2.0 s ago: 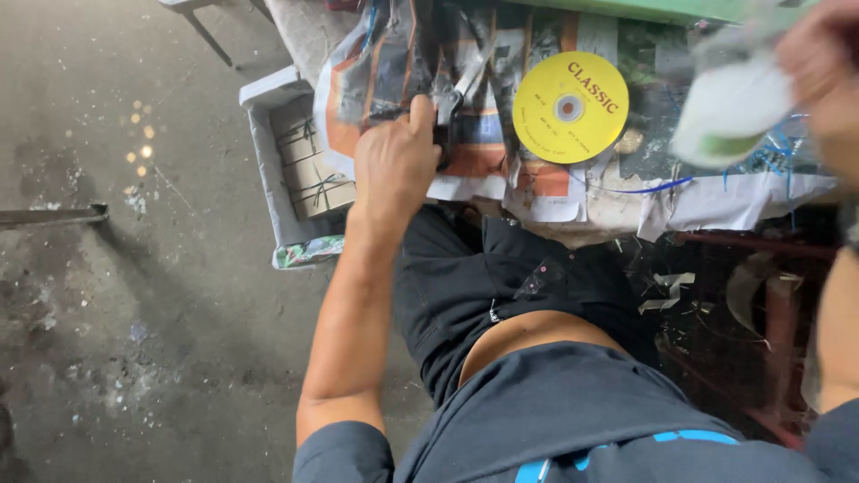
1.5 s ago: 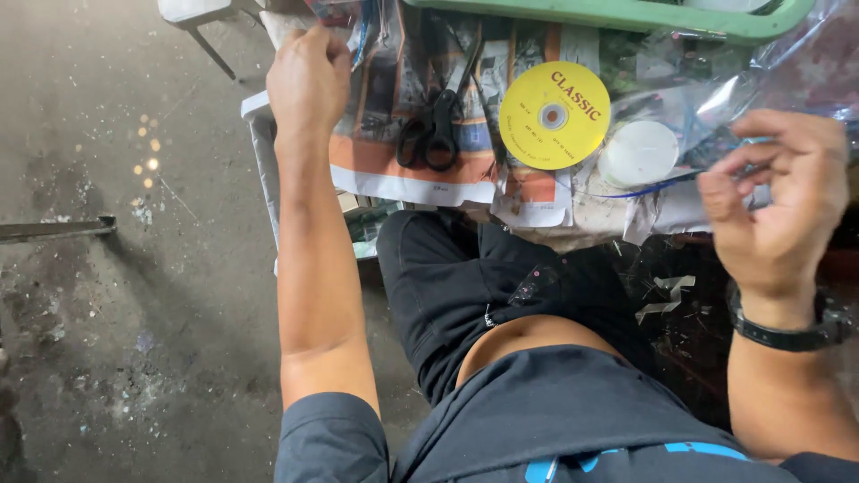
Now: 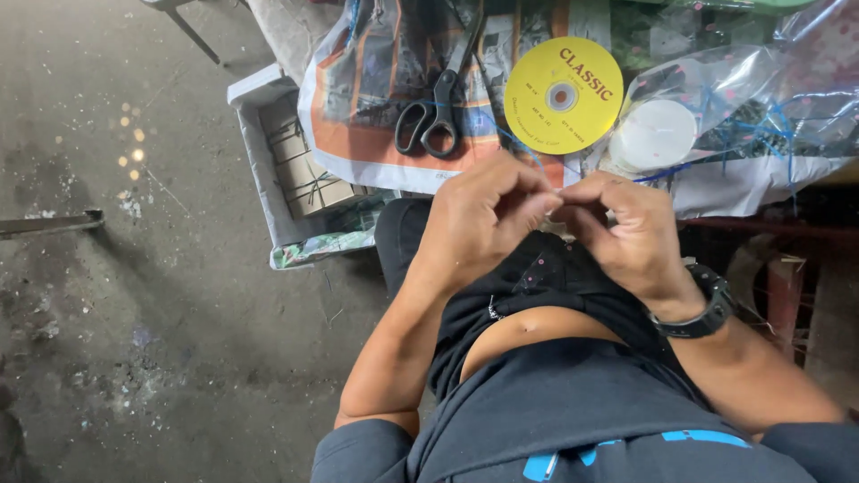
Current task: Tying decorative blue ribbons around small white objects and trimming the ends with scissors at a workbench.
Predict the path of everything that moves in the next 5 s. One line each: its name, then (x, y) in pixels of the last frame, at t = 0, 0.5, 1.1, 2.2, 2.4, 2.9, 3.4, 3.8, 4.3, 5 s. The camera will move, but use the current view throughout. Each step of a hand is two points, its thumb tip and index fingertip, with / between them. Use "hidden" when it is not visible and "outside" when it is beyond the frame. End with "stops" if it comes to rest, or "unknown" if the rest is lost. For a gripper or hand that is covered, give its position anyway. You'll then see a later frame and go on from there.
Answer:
white candle in clear wrap: (658, 136) (658, 136) (658, 136) (656, 142) (645, 140) (649, 136) (648, 139) (647, 142) (641, 145) (636, 145)
thin light blue tie: (556, 193) (591, 154) (644, 96) (648, 116) (644, 114) (634, 110) (636, 103) (637, 97) (639, 89) (632, 92)
left hand: (552, 197)/(552, 181) (442, 133)/(473, 136) (653, 120)/(660, 84) (647, 141)/(622, 138) (626, 145)/(635, 125) (639, 129)/(626, 120) (631, 142)/(628, 123) (631, 141)/(620, 131) (632, 138)/(623, 126) (628, 134)/(623, 131)
right hand: (558, 204)/(554, 199) (779, 138)/(820, 84) (638, 180)/(672, 112) (663, 157)/(676, 121) (674, 138)/(674, 136) (668, 141)/(670, 97) (657, 127)/(670, 126) (651, 141)/(664, 140) (657, 142)/(659, 133) (645, 142)/(651, 129)

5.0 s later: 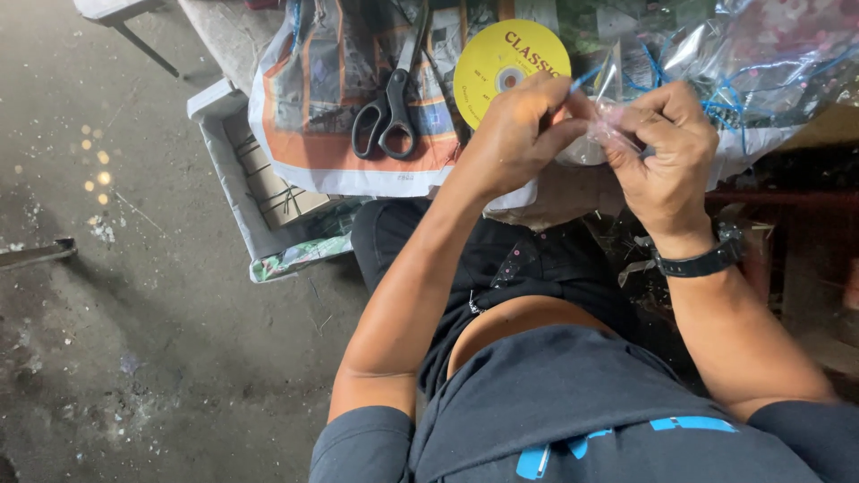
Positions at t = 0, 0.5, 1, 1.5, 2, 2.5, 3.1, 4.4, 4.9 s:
white candle in clear wrap: (588, 136) (597, 125) (592, 178) (588, 170) (593, 153) (611, 134) (643, 79) (589, 101) (594, 116)
thin light blue tie: (582, 81) (576, 94) (570, 109) (562, 125) (646, 118) (656, 124) (668, 130) (587, 122) (616, 87)
left hand: (582, 124)/(577, 120) (564, 101)/(570, 115) (567, 153)/(551, 145) (532, 122)/(513, 144) (596, 200)/(594, 181) (608, 135)/(596, 139) (632, 199)/(625, 189) (589, 164)/(581, 180) (542, 87)/(542, 78)
right hand: (599, 131)/(606, 116) (634, 111)/(631, 101) (597, 179)/(600, 170) (636, 146)/(624, 148) (673, 119)/(658, 120) (664, 92)/(649, 120) (723, 84)/(700, 82) (616, 121)/(596, 107) (600, 103)/(604, 100)

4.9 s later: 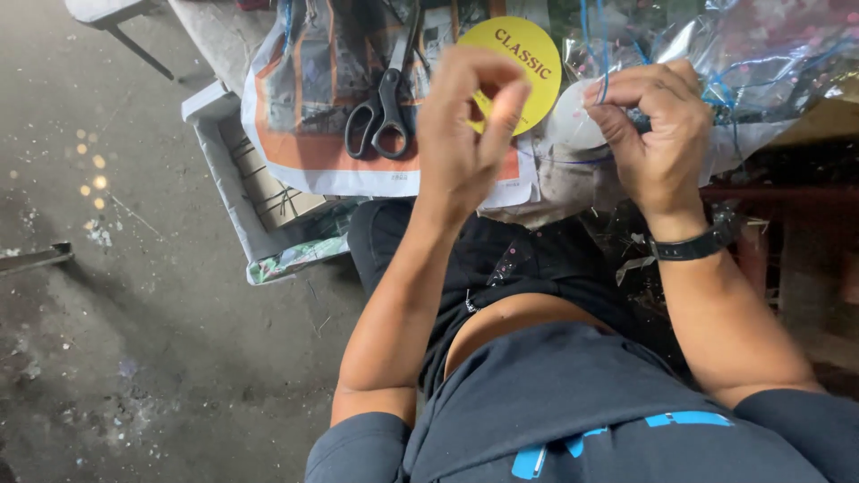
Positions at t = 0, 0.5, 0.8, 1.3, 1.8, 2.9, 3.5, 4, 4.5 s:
white candle in clear wrap: (581, 117) (585, 121) (593, 130) (593, 132) (592, 132) (590, 145) stops
thin light blue tie: (603, 89) (600, 136) (642, 126) (606, 98) (595, 109) (590, 152) (582, 114) (623, 111) (636, 102)
left hand: (528, 89)/(528, 80) (578, 126)/(590, 125) (593, 93)/(589, 93) (596, 105)/(593, 101) (588, 95)/(580, 119) (577, 73)/(552, 78) (578, 95)/(567, 103) (591, 107)/(580, 111) (618, 111)/(618, 110)
right hand: (587, 104)/(591, 102) (600, 96)/(603, 100) (596, 92)/(601, 95) (619, 96)/(614, 95) (582, 113)/(609, 102) (616, 212)/(596, 213) (596, 165)/(585, 159) (625, 117)/(619, 129) (631, 129)/(633, 120)

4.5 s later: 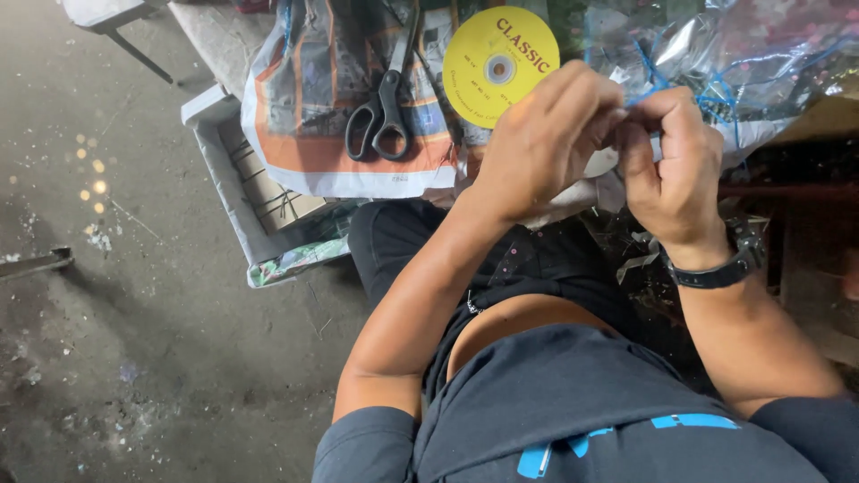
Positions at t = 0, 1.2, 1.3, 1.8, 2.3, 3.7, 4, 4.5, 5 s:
black-handled scissors: (389, 93) (389, 93) (389, 93) (389, 95) (352, 139) (379, 100) (364, 102) stops
white candle in clear wrap: (599, 150) (599, 150) (599, 150) (599, 150) (599, 150) (599, 150) (599, 150) (598, 124) (598, 134)
thin light blue tie: (634, 101) (592, 137) (592, 138) (584, 139) hidden (599, 134) (599, 134) hidden hidden
dark blue satin ribbon: (539, 159) (539, 159) (539, 159) (539, 159) (539, 159) (539, 159) (539, 159) (553, 139) (572, 112)
left hand: (615, 110)/(615, 110) (543, 112)/(520, 116) (532, 106)/(509, 113) (400, 136)/(365, 110) (360, 190)/(363, 143) (381, 151)/(368, 128) (346, 150)/(349, 148) (566, 179)/(569, 170) (539, 126)/(541, 132)
right hand: (628, 128)/(631, 119) (651, 161)/(667, 167) (649, 166)/(662, 173) (601, 159)/(619, 163) (551, 137)/(553, 130) (722, 124)/(749, 61) (584, 184)/(649, 120) (596, 158)/(620, 112) (656, 136)/(697, 51)

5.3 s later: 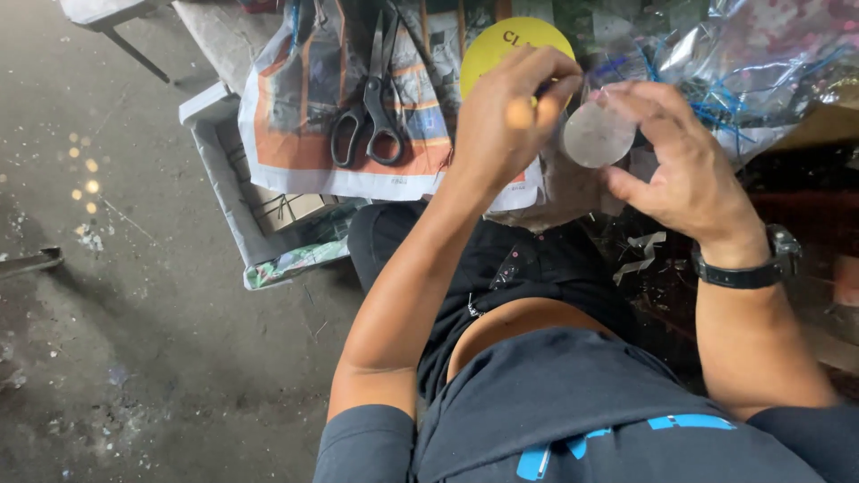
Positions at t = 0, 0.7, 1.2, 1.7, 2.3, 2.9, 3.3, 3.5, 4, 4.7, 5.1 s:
white candle in clear wrap: (599, 134) (599, 134) (600, 132) (596, 146) (589, 154) (583, 148) (577, 143) (574, 142) (576, 139) (578, 142) (585, 130)
yellow CLASSIC ribbon spool: (517, 75) (517, 75) (507, 105) (508, 99) (521, 89) (518, 74) (514, 77) (510, 92) stops
dark blue satin ribbon: (604, 67) (588, 127) (585, 127) (582, 127) (600, 121) (589, 128) (580, 133) (580, 132) (582, 139) (581, 132) (589, 128)
left hand: (575, 87)/(574, 85) (573, 136)/(549, 129) (599, 156)/(595, 152) (590, 134)/(581, 139) (591, 128)/(583, 120) (587, 130)/(574, 122) (565, 132)/(534, 141) (571, 126)/(570, 135) (572, 135)/(569, 146) (567, 125)/(566, 138) (549, 162)/(543, 161)
right hand: (609, 175)/(608, 91) (636, 130)/(651, 140) (614, 147)/(660, 52) (590, 148)/(631, 140) (604, 136)/(607, 136) (596, 127)/(599, 126) (596, 122)/(600, 122) (596, 120)/(593, 111) (595, 123)/(600, 118) (590, 137)/(603, 124) (619, 103)/(627, 98)

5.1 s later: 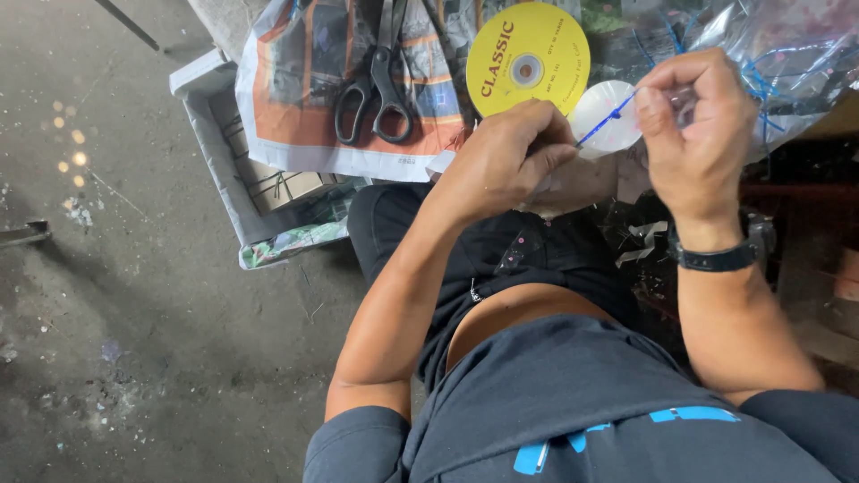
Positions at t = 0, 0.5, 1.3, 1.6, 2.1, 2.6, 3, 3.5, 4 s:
black-handled scissors: (380, 72) (380, 72) (380, 72) (386, 65) (430, 142) (598, 217) (625, 187) (583, 169) (596, 100)
white candle in clear wrap: (607, 117) (616, 124) (614, 120) (624, 108) (624, 108) (624, 108) (624, 108) (621, 102) (623, 117)
dark blue satin ribbon: (612, 115) (617, 136) (628, 130) (628, 114) (629, 104) (630, 107) (635, 103) (622, 88) (622, 88)
left hand: (568, 150)/(561, 148) (594, 151)/(568, 146) (609, 180)/(606, 172) (398, 113)/(370, 75) (434, 211)/(437, 178) (586, 280)/(589, 233) (610, 249)/(619, 200) (523, 214)/(554, 142) (542, 103)/(561, 80)
right hand: (649, 89)/(655, 84) (619, 109)/(638, 90) (638, 83)/(647, 81) (609, 152)/(718, 31) (648, 136)/(668, 118) (669, 124)/(668, 126) (675, 125)/(672, 125) (675, 87)/(679, 30) (667, 71)/(652, 73)

